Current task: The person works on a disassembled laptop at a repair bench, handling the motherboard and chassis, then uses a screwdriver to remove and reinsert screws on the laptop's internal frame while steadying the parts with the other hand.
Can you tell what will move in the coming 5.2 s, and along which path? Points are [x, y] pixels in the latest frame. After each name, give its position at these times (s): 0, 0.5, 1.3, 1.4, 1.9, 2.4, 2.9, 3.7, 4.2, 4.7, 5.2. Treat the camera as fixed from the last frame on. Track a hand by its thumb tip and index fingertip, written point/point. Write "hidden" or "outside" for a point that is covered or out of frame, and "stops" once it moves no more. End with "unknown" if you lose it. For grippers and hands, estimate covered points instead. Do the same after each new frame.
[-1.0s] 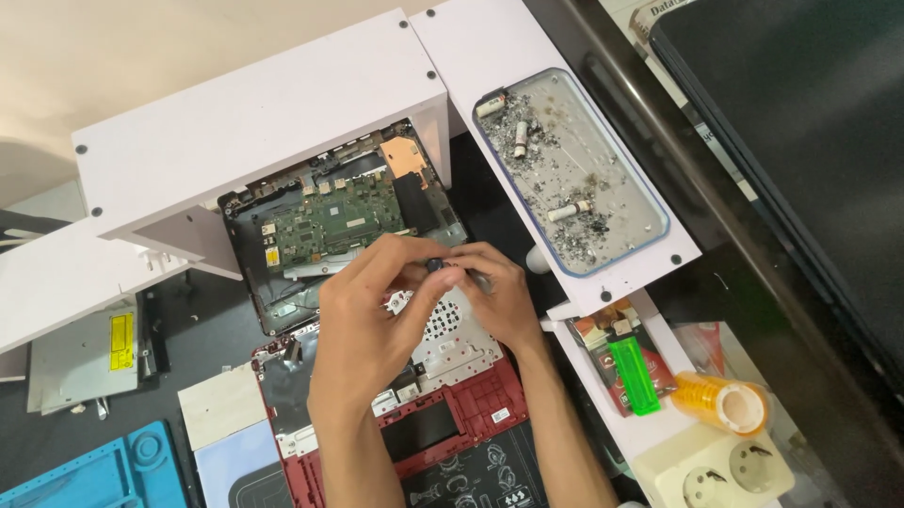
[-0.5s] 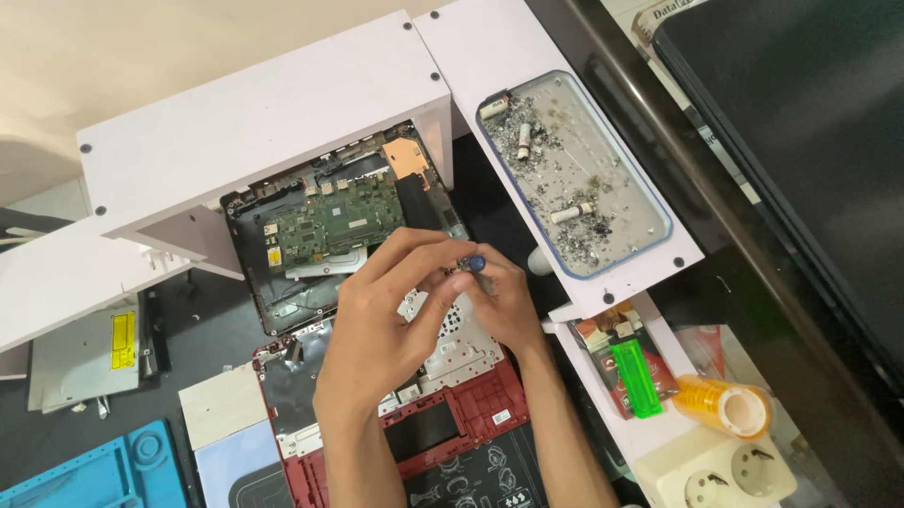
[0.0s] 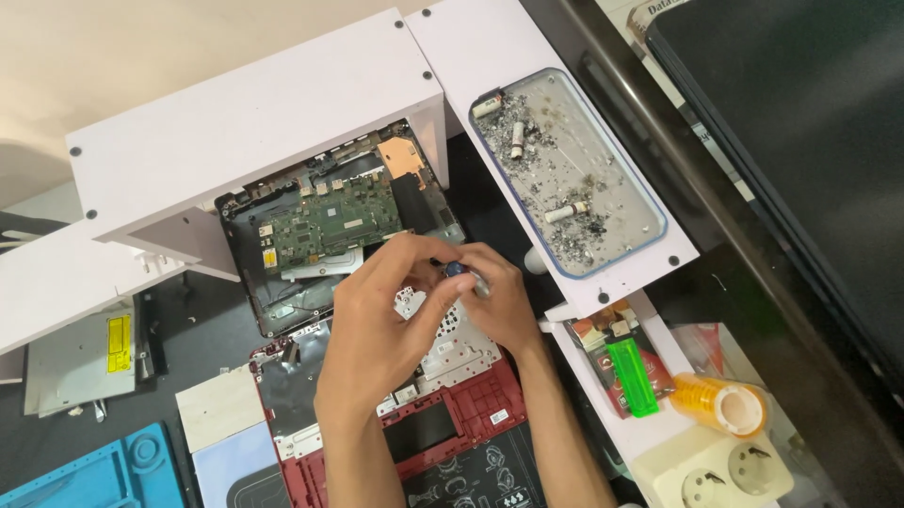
small screwdriver with blue cap: [452, 270] [406, 253] [414, 247] [415, 247] [420, 249] [421, 248] [420, 250] [424, 260] [427, 267] [414, 255] [392, 252]
left hand: [469, 282]/[449, 259] [413, 254]/[391, 238] [420, 245]/[406, 229] [420, 245]/[405, 229] [426, 248]/[411, 231] [430, 248]/[413, 233] [433, 248]/[411, 231] [443, 273]/[448, 246] [443, 276]/[424, 249] [421, 261]/[413, 240] [388, 250]/[384, 235]

